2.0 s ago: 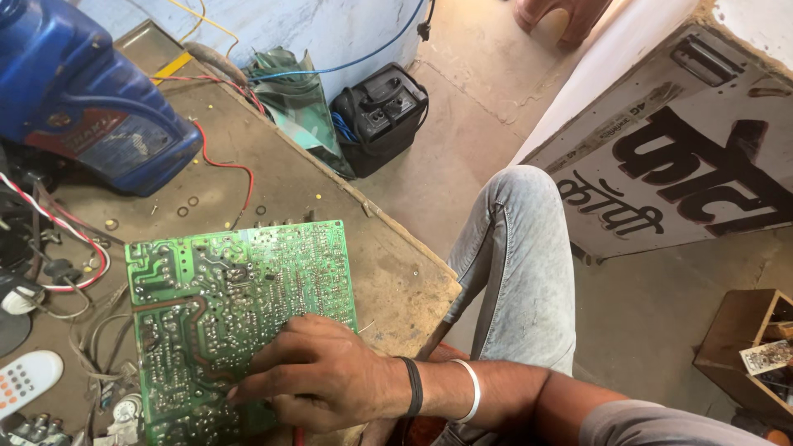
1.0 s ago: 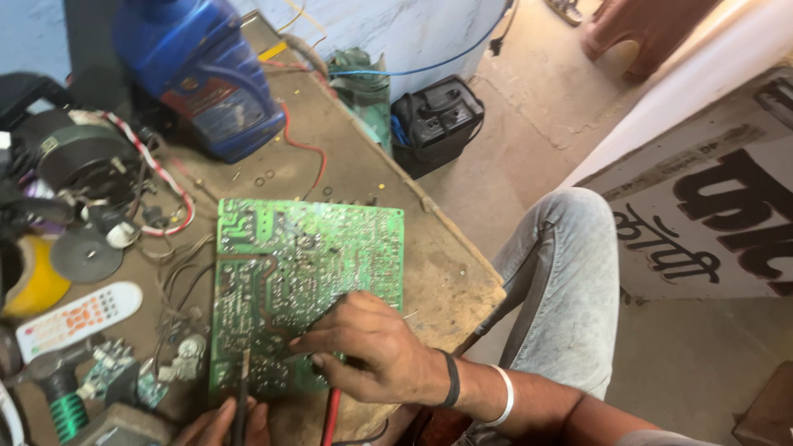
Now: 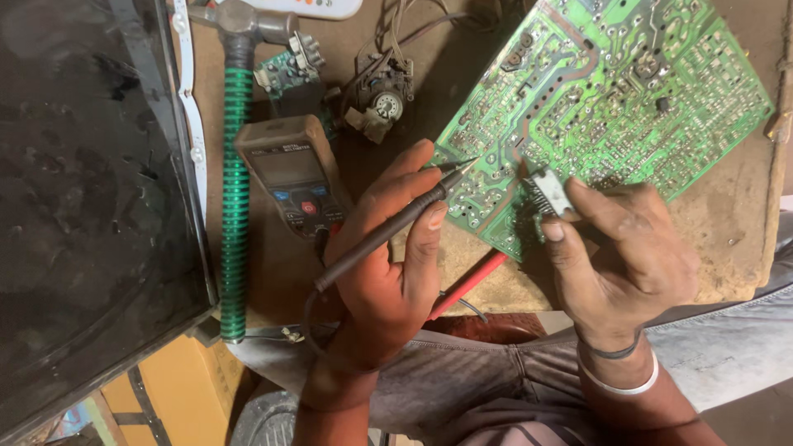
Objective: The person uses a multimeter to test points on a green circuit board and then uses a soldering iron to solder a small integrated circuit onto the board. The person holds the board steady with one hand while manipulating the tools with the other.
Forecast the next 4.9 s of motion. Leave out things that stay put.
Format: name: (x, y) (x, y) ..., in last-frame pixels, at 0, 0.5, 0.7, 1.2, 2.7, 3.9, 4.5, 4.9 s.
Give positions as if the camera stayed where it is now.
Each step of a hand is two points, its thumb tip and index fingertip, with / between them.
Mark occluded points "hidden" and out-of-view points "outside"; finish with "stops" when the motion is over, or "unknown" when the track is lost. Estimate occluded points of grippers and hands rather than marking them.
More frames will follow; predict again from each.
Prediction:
black multimeter probe: (390, 227) (386, 235) (381, 238) (382, 241) (384, 244) (387, 245) (386, 243) (384, 236)
small gray integrated circuit chip: (550, 193) (549, 206) (547, 208) (530, 199) (528, 202) (518, 215) (557, 233) (542, 230)
left hand: (440, 206)/(429, 180) (434, 222)/(434, 205) (434, 221)/(431, 204) (438, 224)/(433, 197) (436, 225)/(432, 202) (443, 225)/(438, 199) (440, 220)/(437, 203) (440, 215)/(433, 205)
right hand: (555, 214)/(585, 188) (562, 212)/(581, 203) (563, 213)/(582, 201) (545, 205)/(559, 187) (549, 211)/(558, 192) (540, 215)/(548, 204) (585, 228)/(588, 217) (566, 230)/(560, 221)

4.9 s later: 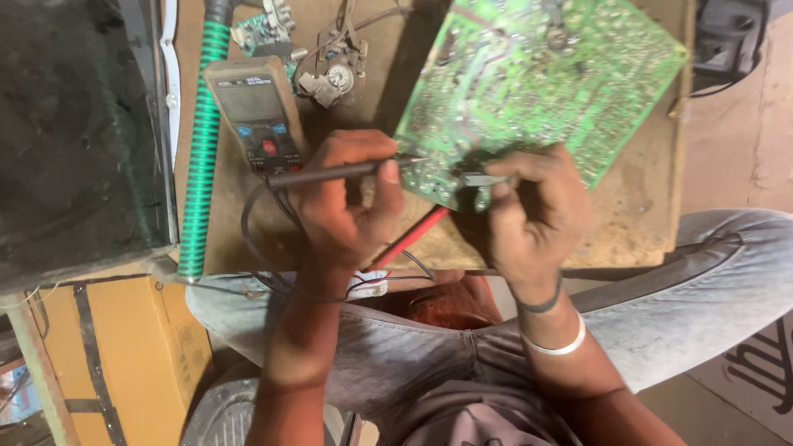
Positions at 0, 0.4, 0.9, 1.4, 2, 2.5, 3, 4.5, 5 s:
black multimeter probe: (339, 172) (341, 169) (353, 124) (449, 126) (440, 14) (352, 20) (333, 35) (307, 50) (362, 12)
small gray integrated circuit chip: (483, 181) (471, 192) (467, 206) (481, 212) outside (533, 56) (500, 45) (493, 52) (500, 73)
left hand: (391, 157)/(384, 146) (389, 168)/(381, 166) (406, 149)/(390, 145) (447, 186)/(443, 155) (491, 44)/(500, 17) (403, 24)/(424, 10) (386, 33)/(413, 27) (368, 49)/(394, 44) (412, 27)/(416, 19)
right hand: (503, 182)/(498, 172) (494, 196)/(485, 182) (487, 209)/(478, 196) (501, 212)/(489, 195) outside (558, 70)/(550, 35) (514, 51)/(518, 20) (496, 55)/(512, 37) (509, 73)/(516, 61)

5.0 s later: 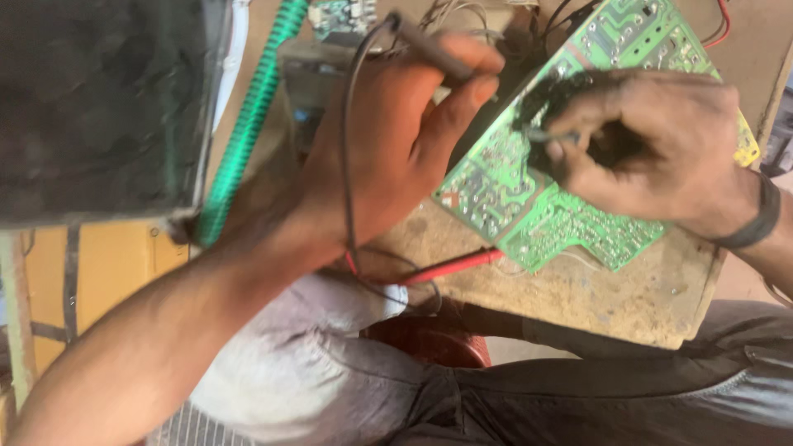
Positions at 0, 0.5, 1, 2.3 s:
black multimeter probe: (441, 57) (455, 57) (451, 73) (422, 200)
small gray integrated circuit chip: (548, 135) (529, 128) (523, 142) (591, 88)
left hand: (490, 83)/(490, 73) (481, 60)/(465, 63) (505, 125)/(495, 109) (447, 188)/(498, 154)
right hand: (557, 137)/(566, 128) (539, 142)/(539, 109) (549, 149)/(528, 132) (607, 102)/(603, 74)

